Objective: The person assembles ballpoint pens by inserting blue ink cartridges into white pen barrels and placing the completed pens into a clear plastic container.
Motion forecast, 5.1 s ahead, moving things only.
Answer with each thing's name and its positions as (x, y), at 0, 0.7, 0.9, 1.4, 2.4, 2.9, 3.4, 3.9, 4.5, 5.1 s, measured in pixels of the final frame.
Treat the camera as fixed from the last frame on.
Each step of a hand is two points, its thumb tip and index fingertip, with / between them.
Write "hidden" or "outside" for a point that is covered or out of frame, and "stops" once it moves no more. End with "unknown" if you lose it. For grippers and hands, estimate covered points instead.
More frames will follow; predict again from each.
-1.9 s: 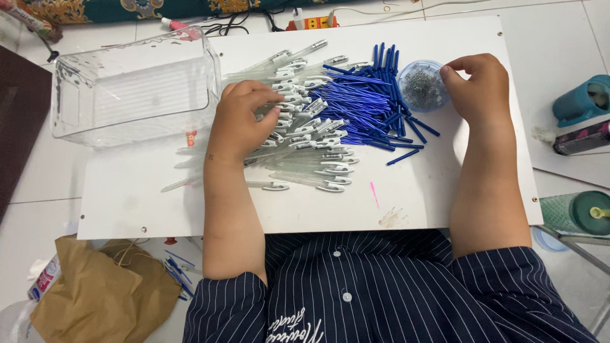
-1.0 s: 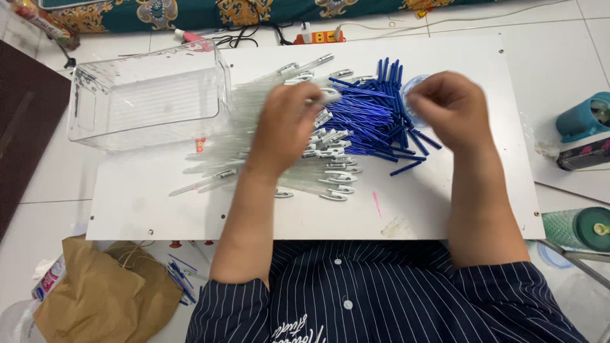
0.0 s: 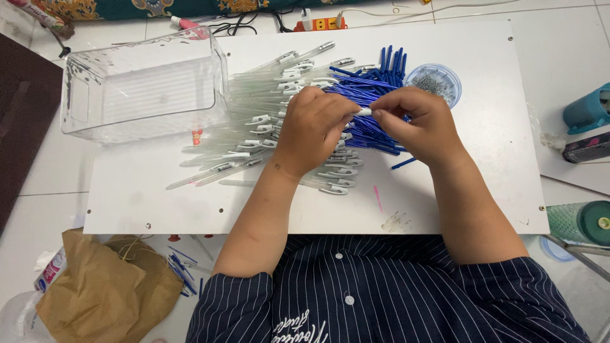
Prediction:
clear pen barrel with white clip: (341, 113) (323, 99) (322, 98) (326, 99) (304, 83) (318, 92) (322, 93) (320, 89) (320, 90) (344, 112)
thin blue ink cartridge: hidden (366, 120) (365, 109) (406, 83) hidden hidden hidden hidden hidden hidden
dark blue pen plunger: hidden hidden hidden hidden hidden hidden hidden (409, 61) (415, 56) (385, 102)
left hand: (349, 112)/(359, 110) (331, 97)/(337, 92) (327, 95)/(335, 89) (333, 101)/(338, 93) (306, 89)/(305, 76) (321, 95)/(323, 84) (324, 97)/(328, 87) (323, 96)/(325, 84) (324, 98)/(327, 84) (351, 114)/(354, 105)
right hand: (378, 113)/(374, 104) (378, 128)/(377, 118) (381, 111)/(383, 107) (434, 75)/(438, 78) (415, 106)/(407, 83) (411, 112)/(409, 92) (413, 102)/(412, 89) (410, 55)/(417, 63) (424, 40)/(423, 48) (384, 103)/(381, 96)

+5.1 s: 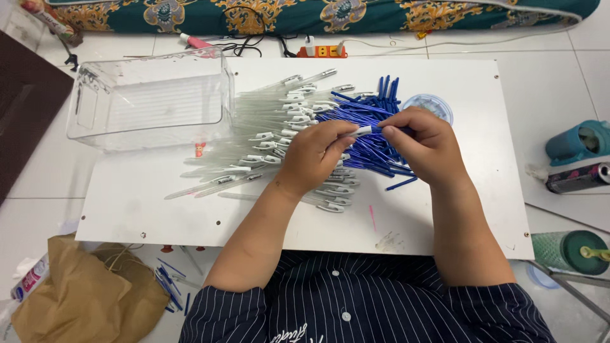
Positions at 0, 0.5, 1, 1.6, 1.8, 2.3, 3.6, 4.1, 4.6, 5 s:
clear pen barrel with white clip: (347, 134) (354, 145) (351, 136) (348, 134) (347, 134) (347, 135) (349, 135) (350, 135) stops
dark blue pen plunger: (385, 128) (380, 142) (387, 132) (396, 120) (393, 122) (390, 126) (386, 126) (387, 128) (385, 128) hidden
left hand: (353, 137)/(357, 129) (357, 149)/(361, 136) (347, 142)/(348, 132) (346, 138)/(347, 133) (344, 140)/(346, 135) (344, 140)/(347, 134) (346, 141)/(349, 134) (347, 141)/(351, 135) (347, 143)/(351, 139) (350, 146)/(353, 142)
right hand: (384, 128)/(381, 122) (381, 131)/(362, 121) (388, 126)/(376, 119) (395, 116)/(392, 122) (395, 118)/(390, 122) (397, 115)/(386, 135) (389, 114)/(385, 132) (389, 118)/(385, 120) (391, 114)/(384, 136) (394, 114)/(386, 146)

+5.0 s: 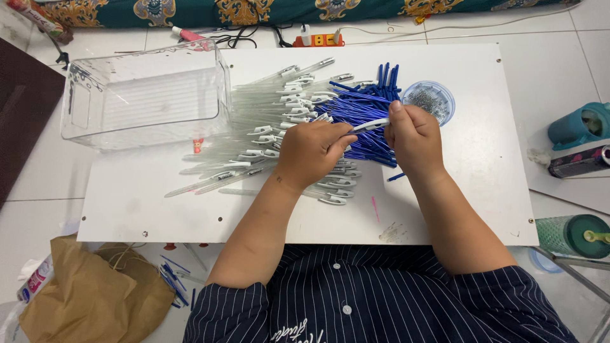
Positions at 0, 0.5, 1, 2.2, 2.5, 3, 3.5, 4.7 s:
clear pen barrel with white clip: (355, 129) (279, 76) (186, 117) stops
clear pen barrel with white clip: hidden hidden hidden (265, 110) (338, 125) (364, 117) (368, 128) (330, 98)
left hand: (351, 137)/(355, 132) (273, 93)/(278, 73) (171, 98)/(175, 96) (261, 117)/(263, 109) (343, 135)/(340, 120) (360, 112)/(372, 107) (369, 120)/(384, 120) (323, 89)/(341, 89)
right hand: (396, 102)/(389, 136) (478, 75)/(458, 69) (432, 79)/(421, 85) (423, 104)/(423, 92) (415, 105)/(415, 96) (436, 83)/(435, 73) (399, 107)/(398, 100) (366, 129)/(361, 119)

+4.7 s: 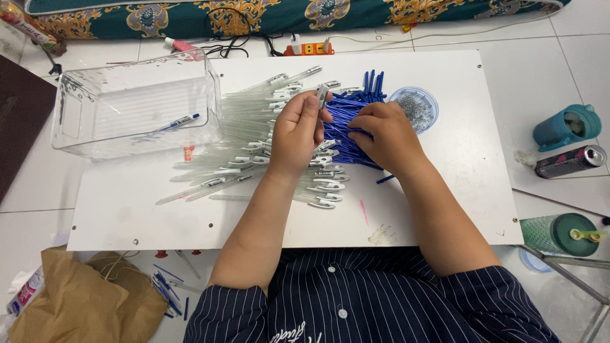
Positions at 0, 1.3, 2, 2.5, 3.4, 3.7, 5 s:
clear pen barrel with white clip: (317, 105) (352, 135) (357, 137) (360, 139) (340, 125) (345, 125) (335, 127)
thin blue ink cartridge: (345, 129) (409, 103) (410, 108) (413, 107) hidden hidden hidden
dark blue pen plunger: (413, 149) (413, 149) (413, 149) (413, 149) (425, 137) (406, 115) (370, 111)
left hand: (311, 96)/(329, 96) (352, 124)/(364, 126) (356, 126)/(367, 131) (358, 131)/(368, 137) (343, 125)/(351, 108) (345, 124)/(357, 111) (344, 134)/(356, 118)
right hand: (356, 134)/(350, 125) (457, 74)/(452, 79) (460, 76)/(456, 79) (461, 75)/(458, 84) (435, 146)/(437, 141) (428, 111)/(424, 106) (375, 106)/(372, 102)

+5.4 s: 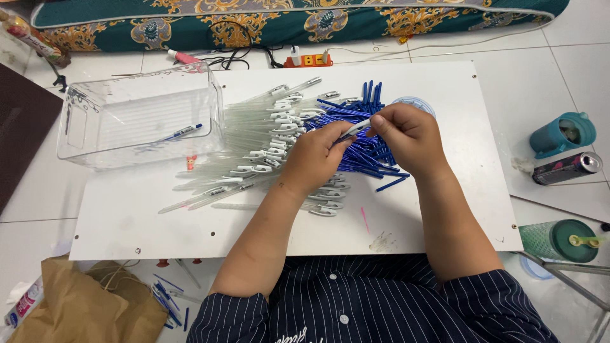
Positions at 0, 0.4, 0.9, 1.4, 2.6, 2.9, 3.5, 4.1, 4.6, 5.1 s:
clear pen barrel with white clip: (343, 136) (343, 136) (178, 99) (138, 111) stops
clear pen barrel with white clip: hidden hidden hidden hidden (320, 136) (350, 132) (345, 138) (321, 117) (316, 114) (329, 124)
thin blue ink cartridge: hidden hidden hidden hidden hidden hidden hidden hidden (358, 135) (403, 118)
left hand: (346, 141)/(356, 128) (350, 141)/(359, 126) (183, 105)/(185, 88) (279, 162)/(283, 145) (325, 137)/(327, 127) (358, 133)/(358, 124) (361, 139)/(361, 124) (324, 114)/(329, 108) (308, 108)/(320, 110) (327, 115)/(339, 119)
right hand: (373, 111)/(368, 121) (378, 113)/(373, 118) (486, 75)/(479, 77) (442, 88)/(438, 89) (410, 117)/(407, 108) (422, 95)/(422, 90) (372, 125)/(375, 116) (371, 123)/(371, 109) (381, 139)/(374, 128) (433, 94)/(430, 100)

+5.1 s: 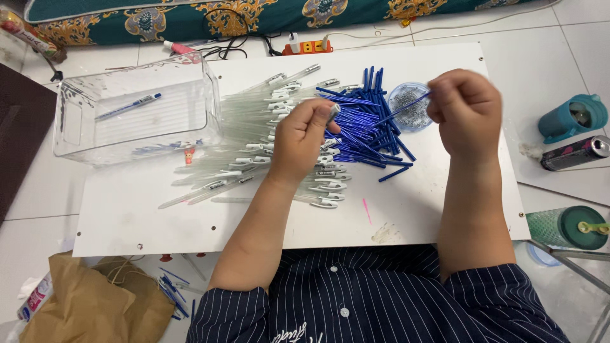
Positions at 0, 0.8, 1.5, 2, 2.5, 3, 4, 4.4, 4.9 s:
clear pen barrel with white clip: (327, 116) (351, 137) (342, 124) (341, 119) (346, 124) (349, 136) (355, 137) stops
thin blue ink cartridge: (405, 108) (375, 127) hidden hidden hidden hidden hidden hidden hidden
dark blue pen plunger: (394, 173) (394, 173) (383, 178) (370, 112) (378, 108) (382, 126) (385, 126) (390, 120) (396, 112)
left hand: (324, 107)/(338, 111) (355, 127)/(363, 130) (341, 116)/(352, 122) (339, 117)/(352, 112) (347, 131)/(358, 113) (353, 140)/(364, 126) (356, 141)/(365, 132) stops
right hand: (437, 81)/(434, 87) (389, 124)/(388, 106) (375, 181)/(368, 176) (381, 115)/(368, 104) (389, 111)/(384, 107) (378, 116)/(374, 117) (384, 110)/(369, 103) (385, 112)/(365, 100) (397, 99)/(397, 103)

